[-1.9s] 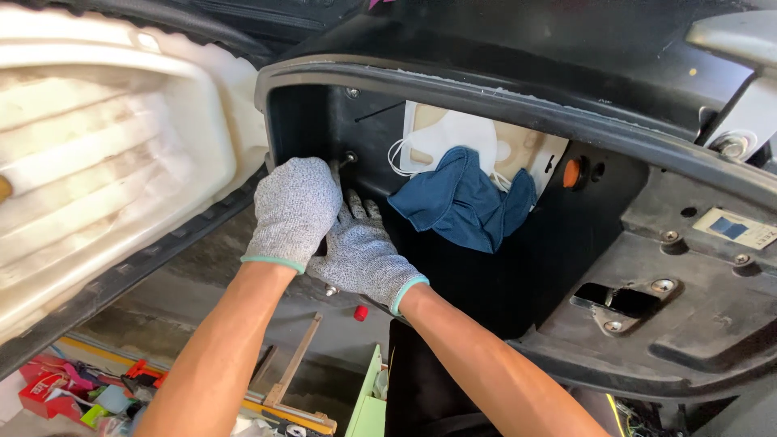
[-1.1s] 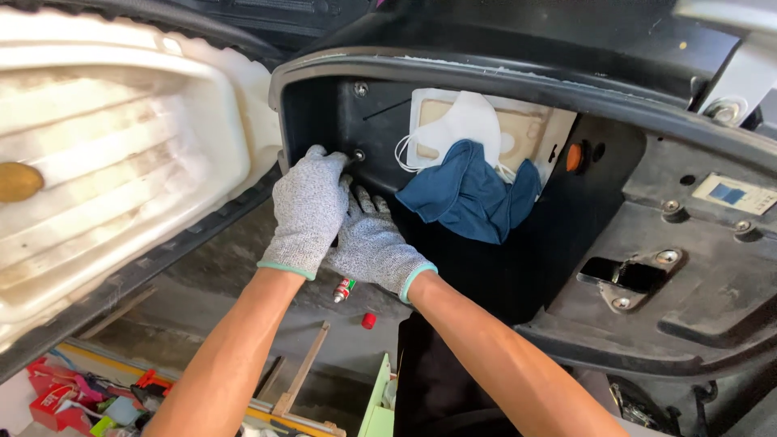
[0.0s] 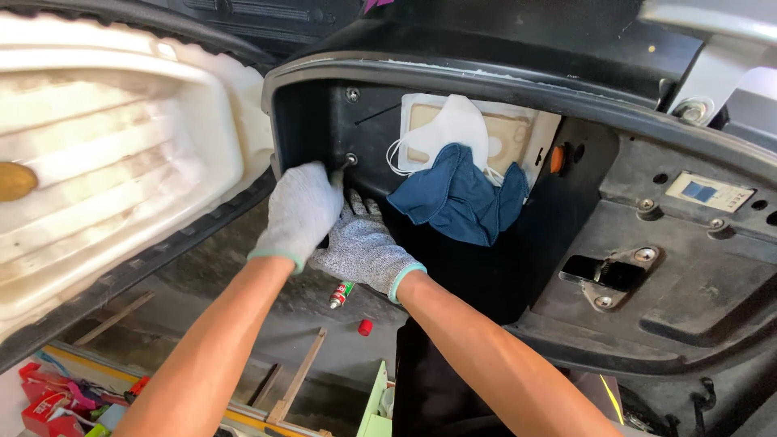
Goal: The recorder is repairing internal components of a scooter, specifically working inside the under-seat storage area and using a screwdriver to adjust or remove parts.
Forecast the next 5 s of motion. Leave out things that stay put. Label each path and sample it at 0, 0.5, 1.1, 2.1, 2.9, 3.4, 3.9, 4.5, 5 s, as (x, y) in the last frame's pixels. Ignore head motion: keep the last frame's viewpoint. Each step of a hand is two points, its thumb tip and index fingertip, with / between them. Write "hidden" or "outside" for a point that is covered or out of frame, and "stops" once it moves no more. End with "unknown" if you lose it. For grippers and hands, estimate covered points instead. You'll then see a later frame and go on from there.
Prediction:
short black-handled screwdriver: (338, 175) (347, 174) (340, 166) (333, 184) (335, 173) (326, 175) (324, 171) (332, 167) (336, 154)
left hand: (333, 178)/(322, 181) (334, 180)/(327, 177) (329, 178)/(325, 176) (341, 190)/(316, 166) (340, 177)/(307, 190) (340, 188)/(304, 188) (319, 176)/(304, 168) (312, 171)/(313, 158) (308, 181)/(312, 162)
right hand: (305, 256)/(321, 194) (308, 258)/(327, 195) (300, 260)/(320, 194) (356, 174)/(345, 172) (349, 161)/(343, 167) (340, 159)/(335, 171) (334, 150)/(333, 163) (334, 144)/(331, 166) (330, 147)/(327, 170)

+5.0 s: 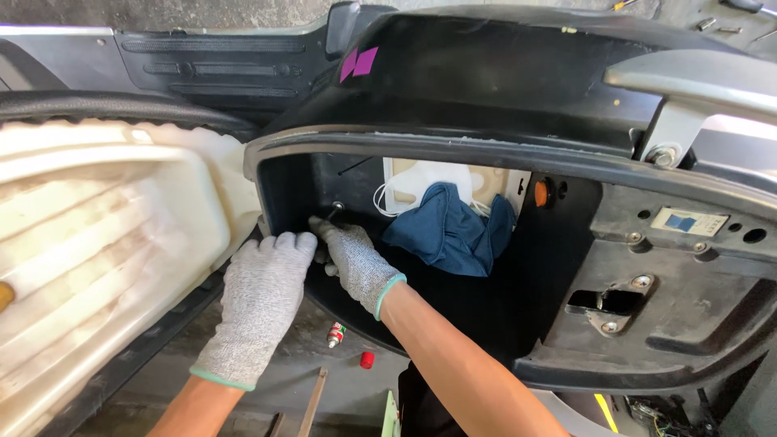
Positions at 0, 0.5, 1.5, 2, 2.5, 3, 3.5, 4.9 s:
short black-handled screwdriver: (323, 228) (321, 229) (309, 243) (310, 247) (312, 243) (330, 218) (324, 216) (323, 183)
left hand: (299, 263)/(302, 244) (305, 255)/(291, 254) (311, 256)/(288, 265) (308, 258)/(284, 261) (308, 242)/(308, 273) (330, 221)/(328, 243) (310, 241)/(301, 244) (331, 191)/(319, 194)
right hand: (315, 220)/(314, 241) (314, 218)/(315, 232) (318, 217)/(313, 225) (317, 218)/(312, 223) (313, 229)/(307, 232) (377, 306)/(383, 284) (431, 327)/(432, 293) (427, 322)/(430, 287)

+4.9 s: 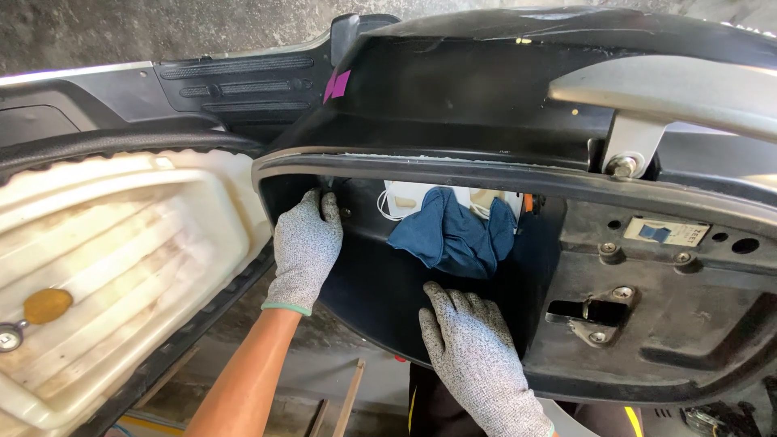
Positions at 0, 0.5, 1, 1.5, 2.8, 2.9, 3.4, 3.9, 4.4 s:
left hand: (331, 195)/(323, 198) (331, 192)/(322, 197) (329, 192)/(321, 198) (325, 187)/(320, 200) (326, 189)/(316, 171) (329, 184)/(303, 187) (318, 178)/(300, 197) (318, 190)/(306, 188) (311, 190)/(309, 175)
right hand: (423, 317)/(429, 282) (423, 317)/(429, 282) (421, 314)/(429, 279) (422, 313)/(428, 280) (422, 314)/(428, 279) (420, 314)/(428, 280) (421, 314)/(429, 281) (338, 205)/(358, 176) (318, 250)/(333, 207)

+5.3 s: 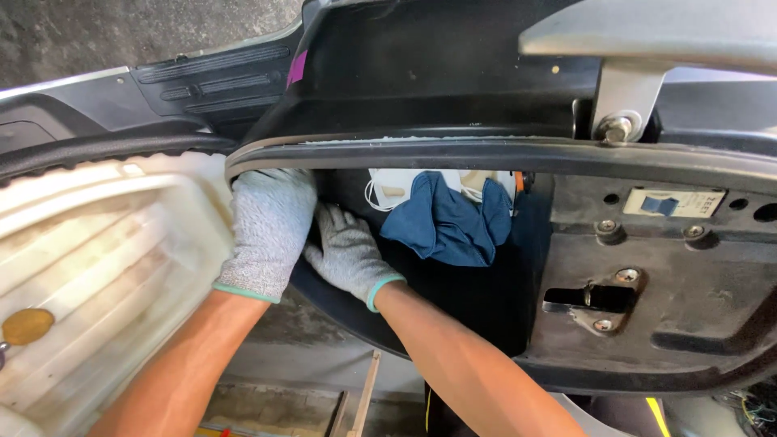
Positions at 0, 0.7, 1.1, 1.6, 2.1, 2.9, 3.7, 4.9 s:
left hand: (289, 183)/(285, 176) (307, 183)/(285, 184) (285, 200)/(288, 179) (440, 132)/(433, 118) (575, 95)/(572, 79) (666, 84)/(666, 73) (368, 189)/(369, 186) (302, 206)/(304, 177)
right hand: (306, 246)/(321, 203) (311, 210)/(323, 161) (313, 214)/(325, 163) (462, 173)/(488, 117) (730, 148)/(776, 92) (636, 177)/(663, 149) (366, 231)/(385, 188) (327, 262)/(340, 199)

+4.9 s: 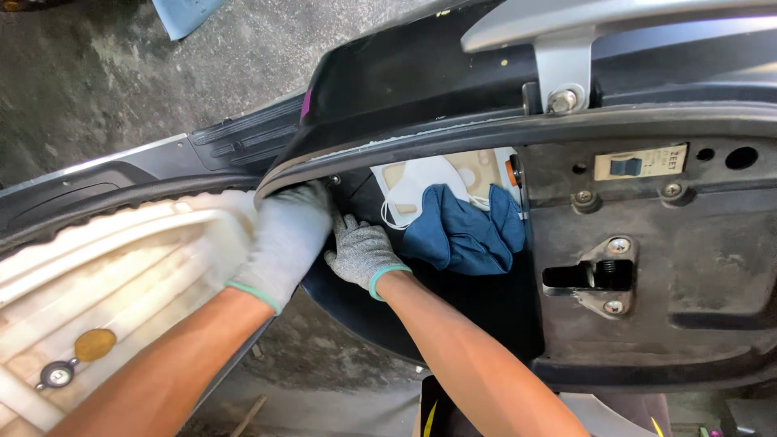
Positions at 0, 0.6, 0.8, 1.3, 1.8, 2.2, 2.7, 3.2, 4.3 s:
short black-handled screwdriver: hidden hidden (320, 197) (301, 203) (307, 204) hidden hidden hidden hidden
left hand: (302, 209)/(302, 186) (301, 214)/(304, 196) (314, 206)/(308, 229) (318, 203)/(306, 195) (319, 211)/(300, 205) (295, 221)/(302, 189) (293, 225)/(297, 210) (295, 220)/(295, 195) (305, 218)/(301, 213)
right hand: (329, 257)/(336, 205) (328, 263)/(340, 225) (327, 263)/(333, 214) (328, 262)/(332, 219) (329, 264)/(333, 223) (327, 263)/(334, 226) (328, 263)/(334, 227) (327, 264)/(333, 224) (381, 321)/(385, 314)

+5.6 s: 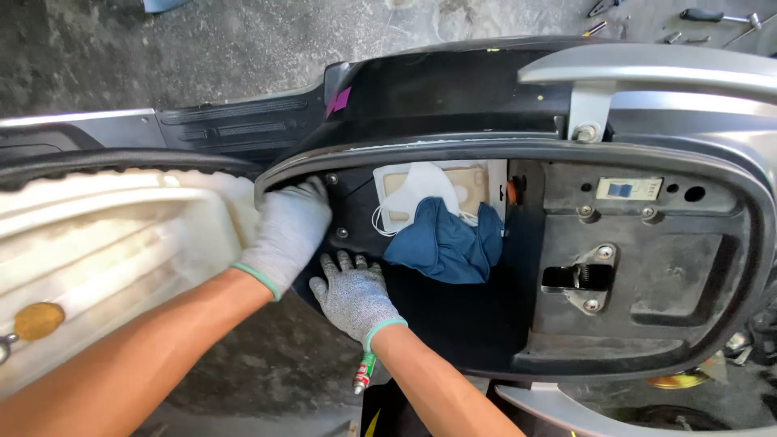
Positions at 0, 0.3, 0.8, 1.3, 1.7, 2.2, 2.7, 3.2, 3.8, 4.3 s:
left hand: (308, 207)/(309, 179) (339, 193)/(325, 201) (315, 206)/(303, 208) (320, 199)/(307, 203) (325, 188)/(312, 207) (314, 199)/(317, 176) (319, 197)/(325, 176) (308, 200)/(311, 180) (310, 198)/(308, 186) (321, 197)/(308, 195)

